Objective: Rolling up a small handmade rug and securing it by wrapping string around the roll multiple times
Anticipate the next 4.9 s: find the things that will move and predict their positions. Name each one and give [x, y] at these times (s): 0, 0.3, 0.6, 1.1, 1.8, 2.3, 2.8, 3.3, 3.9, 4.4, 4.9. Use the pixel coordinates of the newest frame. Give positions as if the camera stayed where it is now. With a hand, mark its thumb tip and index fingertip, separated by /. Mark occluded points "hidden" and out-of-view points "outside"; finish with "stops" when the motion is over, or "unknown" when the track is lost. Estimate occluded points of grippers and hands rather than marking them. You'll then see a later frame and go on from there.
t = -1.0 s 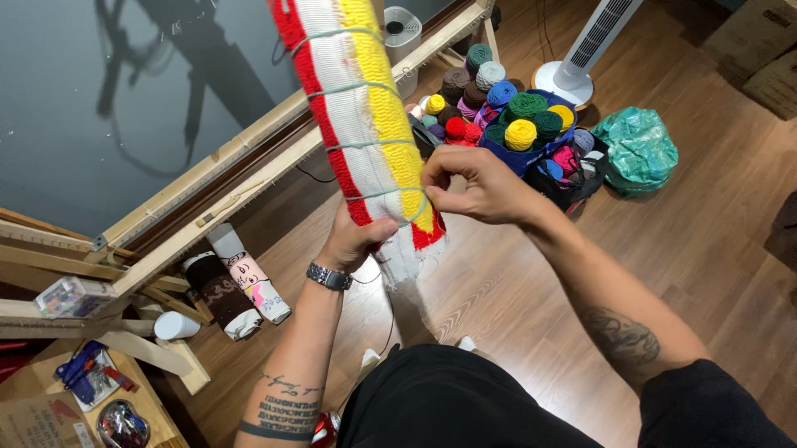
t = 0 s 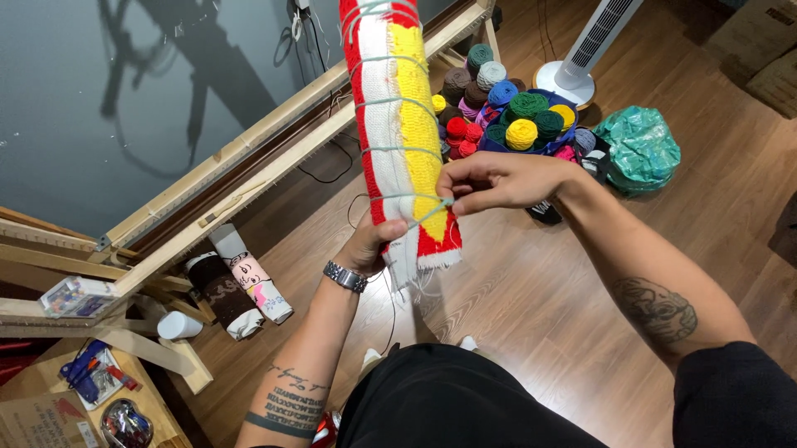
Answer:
rolled red, white and yellow rug: [396, 131] [392, 137] [376, 138] [369, 132] [356, 122] [349, 120] [347, 118] [354, 125] [323, 128] [331, 123] [321, 117]
pale green yarn string: [430, 212] [424, 204] [412, 186] [405, 174] [409, 188] [414, 204] [411, 196] [413, 202] [404, 201] [400, 195] [398, 185]
left hand: [410, 226]/[411, 195] [404, 218]/[407, 194] [393, 206]/[397, 190] [384, 197]/[391, 179] [388, 206]/[386, 178] [406, 215]/[384, 173] [422, 220]/[379, 167] [382, 200]/[354, 154] [382, 205]/[346, 162] [393, 204]/[356, 159] [387, 194]/[351, 154]
right hand: [449, 206]/[454, 212] [443, 199]/[453, 203] [433, 173]/[425, 173] [427, 162]/[420, 161] [430, 188]/[427, 194] [431, 209]/[426, 212] [425, 205]/[421, 203] [442, 178]/[442, 187] [427, 200]/[415, 196] [409, 185]/[415, 173] [411, 185]/[402, 179]

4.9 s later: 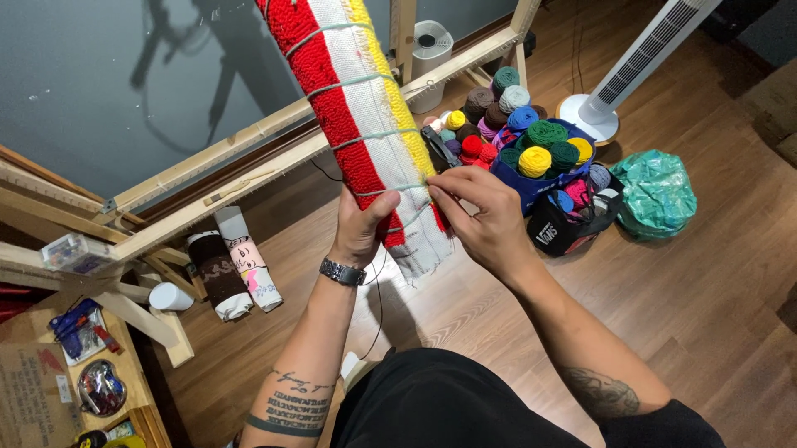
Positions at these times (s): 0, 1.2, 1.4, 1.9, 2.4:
rolled red, white and yellow rug: [354, 112] [376, 122] [369, 116] [356, 121] [381, 173]
pale green yarn string: [418, 185] [416, 198] [416, 186] [412, 195] [423, 257]
left hand: [406, 193]/[376, 151] [403, 193]/[382, 154] [400, 188]/[379, 155] [394, 197]/[372, 160] [388, 240]/[358, 196]
right hand: [432, 187]/[424, 180] [427, 201]/[430, 199] [431, 188]/[423, 188] [432, 175]/[429, 164] [369, 203]/[386, 159]

